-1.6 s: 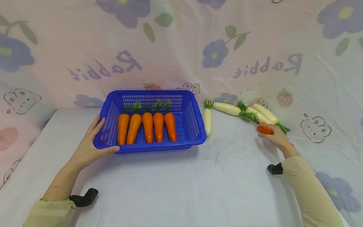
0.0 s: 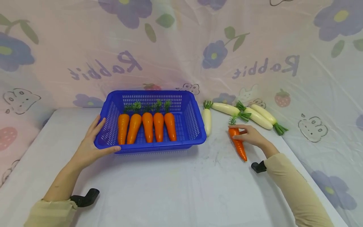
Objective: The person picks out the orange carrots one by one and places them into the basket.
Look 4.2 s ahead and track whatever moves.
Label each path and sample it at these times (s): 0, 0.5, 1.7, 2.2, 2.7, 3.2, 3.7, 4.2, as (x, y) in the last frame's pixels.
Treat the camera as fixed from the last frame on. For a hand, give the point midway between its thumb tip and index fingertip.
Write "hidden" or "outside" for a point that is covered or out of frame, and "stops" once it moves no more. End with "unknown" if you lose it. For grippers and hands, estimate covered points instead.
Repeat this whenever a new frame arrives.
orange carrot with green top: (238, 143) (227, 134) (216, 98) (205, 94) (188, 99) (181, 107) (179, 113) (179, 121)
right hand: (234, 132) (224, 123) (213, 84) (202, 78) (185, 84) (177, 96) (175, 103) (173, 113)

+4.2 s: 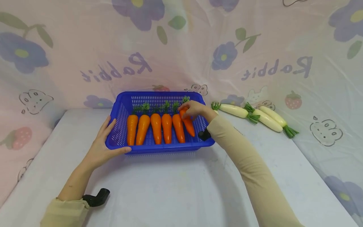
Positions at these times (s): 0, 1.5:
right hand: (182, 114) (196, 101)

